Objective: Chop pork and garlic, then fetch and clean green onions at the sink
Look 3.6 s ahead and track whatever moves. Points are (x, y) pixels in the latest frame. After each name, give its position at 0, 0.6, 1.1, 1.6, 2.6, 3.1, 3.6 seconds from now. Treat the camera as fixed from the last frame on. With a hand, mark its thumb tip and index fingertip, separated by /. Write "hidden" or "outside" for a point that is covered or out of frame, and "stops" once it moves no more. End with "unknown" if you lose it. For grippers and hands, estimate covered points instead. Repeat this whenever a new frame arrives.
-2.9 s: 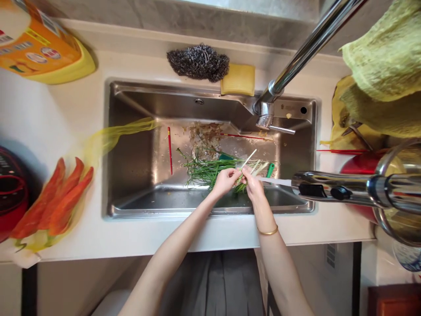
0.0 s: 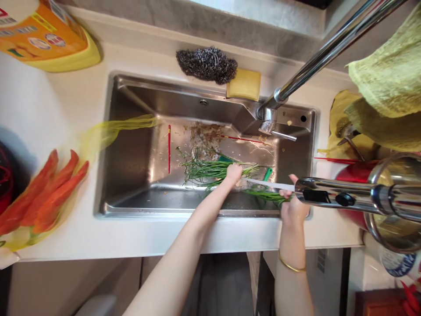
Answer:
bunch of green onions: (268, 195) (235, 172) (232, 172) (232, 176) (234, 173) (236, 176) (249, 183)
left hand: (242, 170)/(242, 169) (249, 179)/(250, 182) (248, 178)/(247, 173) (244, 179)/(242, 180) (250, 186)/(250, 191) (252, 184)/(252, 194) (248, 188)/(248, 195)
right hand: (292, 180)/(290, 176) (258, 165)/(251, 169) (255, 166)/(249, 171) (255, 169)/(247, 173) (257, 168)/(252, 174) (253, 177)/(250, 183) unknown

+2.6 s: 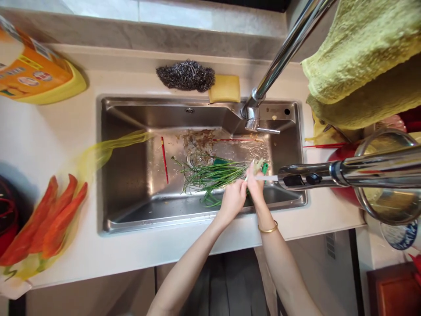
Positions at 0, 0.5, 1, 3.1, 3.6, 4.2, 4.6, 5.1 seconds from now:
bunch of green onions: (229, 174) (231, 177) (244, 182) (263, 186) (239, 180) (239, 182) (242, 185) (231, 179)
left hand: (245, 184)/(247, 189) (246, 182)/(249, 191) (242, 186)/(244, 193) (235, 163)/(235, 164) (240, 168)/(240, 170) (243, 177)/(243, 181) (234, 179)/(235, 184) (242, 181)/(243, 184)
right hand: (250, 166)/(246, 173) (247, 175)/(245, 181) unknown

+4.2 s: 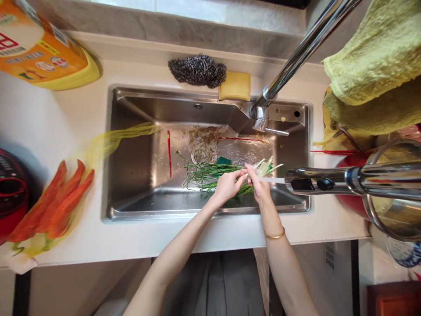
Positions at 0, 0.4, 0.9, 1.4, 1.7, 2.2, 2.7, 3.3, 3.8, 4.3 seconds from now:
bunch of green onions: (242, 182) (245, 185) (234, 178) (244, 183) (244, 182) (241, 184) (247, 185) (246, 182) (243, 187) (243, 180)
left hand: (246, 177)/(246, 181) (238, 178)/(238, 183) (245, 180)/(246, 184) (244, 182)/(243, 184) (241, 185)/(241, 189) (241, 182)/(241, 190) (235, 182)/(236, 190) (242, 184)/(242, 188) (244, 171)/(245, 162) (278, 167)/(278, 163)
right hand: (253, 165)/(249, 165) (268, 163)/(262, 164) (253, 166)/(247, 171) unknown

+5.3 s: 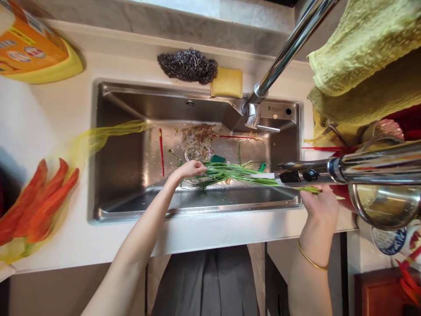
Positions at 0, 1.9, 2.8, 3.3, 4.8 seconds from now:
bunch of green onions: (245, 175) (233, 172) (225, 172) (237, 181) (247, 188)
left hand: (209, 169)/(204, 173) (240, 168)/(236, 173) (245, 172)/(243, 181) (213, 181)/(214, 175) (239, 169)/(237, 167)
right hand: (316, 177)/(324, 180) (289, 172)/(294, 175) (256, 155)/(255, 154) (256, 172)/(247, 173) (268, 175)/(267, 178)

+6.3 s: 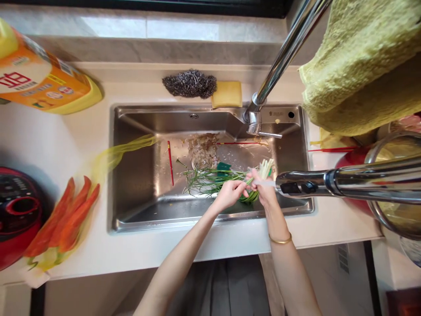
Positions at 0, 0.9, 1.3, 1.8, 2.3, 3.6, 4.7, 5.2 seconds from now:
left hand: (247, 183)/(249, 193) (251, 178)/(246, 184) (254, 177)/(252, 181) (248, 179)/(244, 181) (237, 169)/(236, 157) (237, 190)/(237, 192) (229, 175)/(230, 185) (238, 182)/(238, 188)
right hand: (252, 173)/(249, 175) (254, 179)/(251, 179) (254, 179)/(252, 178) (256, 182)/(256, 181) (253, 180)/(251, 178) (250, 169)/(249, 171) (258, 174)/(257, 171) (258, 169)/(251, 172)

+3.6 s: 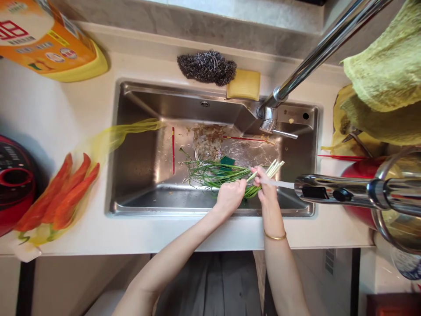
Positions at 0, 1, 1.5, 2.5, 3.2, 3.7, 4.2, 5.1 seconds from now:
bunch of green onions: (246, 183) (251, 186) (248, 188) (237, 178) (251, 187) (259, 182) (261, 184) (255, 183)
left hand: (242, 186)/(241, 188) (237, 170)/(236, 180) (244, 178)/(243, 185) (253, 180)/(248, 181) (247, 181)/(244, 183) (217, 175)/(218, 176) (252, 172)/(251, 170) (245, 179)/(242, 183)
right hand: (259, 166)/(256, 168) (266, 172)/(264, 169) (267, 167)/(258, 170) (260, 167)/(252, 170) (272, 166)/(263, 169) (327, 176)/(313, 175) (284, 165)/(277, 164) (275, 166)/(270, 166)

